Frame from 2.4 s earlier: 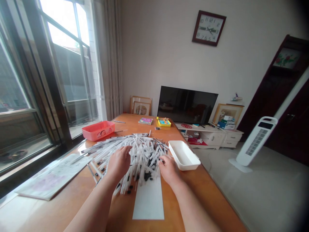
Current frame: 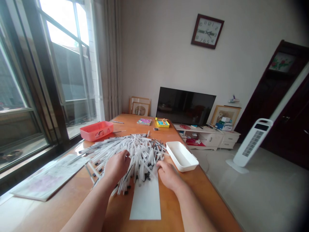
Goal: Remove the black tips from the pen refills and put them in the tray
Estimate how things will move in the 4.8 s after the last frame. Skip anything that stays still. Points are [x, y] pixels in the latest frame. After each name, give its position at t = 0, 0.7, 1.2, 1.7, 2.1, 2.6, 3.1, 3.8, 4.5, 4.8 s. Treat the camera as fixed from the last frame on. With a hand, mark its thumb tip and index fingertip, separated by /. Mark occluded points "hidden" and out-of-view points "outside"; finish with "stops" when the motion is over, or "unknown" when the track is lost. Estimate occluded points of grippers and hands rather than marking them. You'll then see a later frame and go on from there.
left hand: [127, 158]/[129, 157] [128, 158]/[129, 158] [129, 160]/[130, 160] [140, 164]/[146, 156] [145, 166]/[144, 171] [135, 171]/[137, 174] [133, 162]/[136, 165] [138, 155]/[138, 157] [130, 148]/[136, 149] [132, 152]/[136, 149]
right hand: [162, 169]/[156, 167] [162, 165]/[160, 166] [153, 174]/[157, 175] [151, 169]/[154, 172] [159, 159]/[158, 163] [153, 167]/[151, 161] [156, 166]/[153, 159] [163, 160]/[162, 161] [154, 170]/[155, 175] [161, 167]/[161, 171]

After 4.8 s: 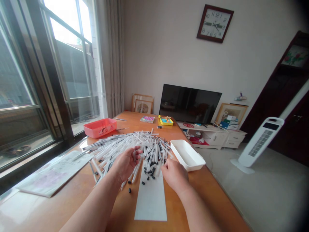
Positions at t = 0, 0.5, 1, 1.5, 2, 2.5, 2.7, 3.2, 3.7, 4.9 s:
translucent pen barrel: [135, 154] [140, 157] [141, 153] [143, 156] [143, 158] [148, 160] [147, 159] [146, 160] [152, 164] [142, 156]
thin black pen refill: hidden [168, 150] [166, 152] [168, 148] [167, 149] [168, 146] [169, 150] [167, 152] [165, 157] hidden
left hand: [136, 149]/[140, 147] [143, 154]/[144, 152] [148, 155]/[147, 154] [149, 157]/[143, 163] [150, 158]/[145, 164] [155, 163]/[153, 164] [152, 159]/[151, 160] [151, 160]/[151, 164] [156, 166]/[155, 168] [147, 153]/[147, 154]
right hand: [166, 166]/[166, 170] [172, 156]/[172, 159] [166, 161]/[166, 162] [173, 155]/[173, 155] [168, 159]/[167, 159] [172, 149]/[169, 150] [182, 147]/[178, 147] [181, 147]/[177, 147] [178, 148]/[179, 145] [157, 178]/[156, 178]

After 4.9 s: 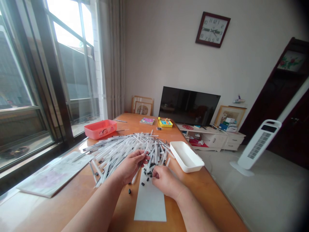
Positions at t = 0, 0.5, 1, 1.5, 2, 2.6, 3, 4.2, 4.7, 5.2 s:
translucent pen barrel: [142, 157] [156, 160] [158, 163] [158, 163] [158, 163] [158, 165] [158, 164] [159, 163] [160, 161] [160, 161]
small black pen tip: [152, 175] [165, 156] [164, 156] [163, 157] [163, 158] [163, 162] [164, 160] hidden hidden hidden
left hand: [147, 154]/[147, 155] [154, 163]/[155, 166] [156, 167]/[157, 169] [156, 167]/[157, 170] [156, 167]/[157, 170] [157, 169]/[158, 171] [157, 168]/[158, 170] [159, 165]/[159, 173] [157, 161]/[157, 170] [159, 164]/[155, 169]
right hand: [156, 179]/[155, 179] [167, 156]/[166, 155] [166, 157]/[166, 156] [166, 158]/[165, 157] [165, 158]/[163, 157] [163, 158]/[167, 165] [166, 155]/[163, 159] [167, 153]/[164, 158] stops

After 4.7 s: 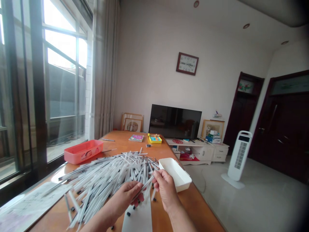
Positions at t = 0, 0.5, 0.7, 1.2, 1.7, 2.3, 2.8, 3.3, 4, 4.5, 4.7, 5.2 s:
translucent pen barrel: [147, 183] [148, 183] [148, 182] [148, 181] [148, 183] [148, 184] [152, 174] [155, 176] [155, 175] [153, 176] stops
left hand: [145, 183]/[145, 194] [146, 187]/[142, 194] [145, 185]/[146, 196] [145, 187]/[140, 196] [144, 189]/[139, 196] [145, 190]/[139, 197] [128, 174]/[128, 173] [134, 188]/[139, 187] [138, 189]/[143, 183] [138, 188]/[141, 184] stops
right hand: [155, 171]/[154, 177] [155, 171]/[154, 177] [156, 170]/[155, 176] [157, 170]/[154, 175] [155, 171]/[154, 178] [154, 173]/[153, 177] [163, 168]/[162, 173] [165, 168]/[164, 174] [166, 167]/[164, 172] [163, 168]/[161, 171] stops

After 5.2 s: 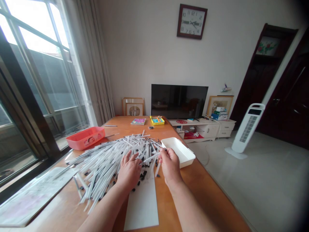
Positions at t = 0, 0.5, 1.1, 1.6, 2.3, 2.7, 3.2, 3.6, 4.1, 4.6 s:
translucent pen barrel: [153, 157] [152, 157] [152, 156] [139, 159] [135, 162] [135, 162] [134, 160] [137, 161] [138, 158] [139, 156]
left hand: [139, 166]/[142, 165] [138, 162]/[140, 162] [140, 160]/[141, 162] [132, 153]/[132, 151] [131, 154]/[132, 153] [131, 154]/[132, 153] [129, 153]/[129, 151] [125, 152]/[125, 151] stops
right hand: [162, 148]/[161, 152] [164, 148]/[162, 153] [165, 147]/[164, 152] [146, 163]/[145, 163] [140, 170]/[138, 169] [140, 171]/[138, 171] [141, 164]/[139, 167] [149, 159]/[146, 165] [151, 159]/[150, 160] [153, 157]/[153, 156]

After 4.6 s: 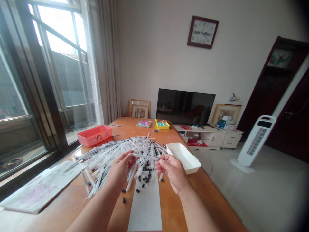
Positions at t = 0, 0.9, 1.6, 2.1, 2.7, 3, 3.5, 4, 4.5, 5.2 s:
translucent pen barrel: [146, 157] [148, 156] [145, 155] [146, 155] [150, 156] [150, 157] [159, 156] [187, 145] [178, 144] [178, 148]
small black pen tip: hidden hidden [160, 156] [160, 156] [166, 152] [169, 151] [175, 147] hidden hidden [174, 152]
left hand: [134, 154]/[133, 151] [136, 154]/[136, 152] [134, 154]/[133, 152] [133, 154]/[133, 152] [135, 155]/[136, 153] [137, 156]/[137, 153] [148, 161]/[148, 162] [147, 160]/[148, 162] [144, 159]/[145, 163] [144, 159]/[145, 161]
right hand: [160, 160]/[160, 159] [164, 156]/[163, 157] [178, 165]/[179, 166] [173, 166]/[172, 167] [168, 157]/[165, 156] [165, 159]/[164, 162] [161, 156]/[158, 155] [184, 145]/[184, 149] [178, 149]/[178, 151] [179, 151]/[177, 148]

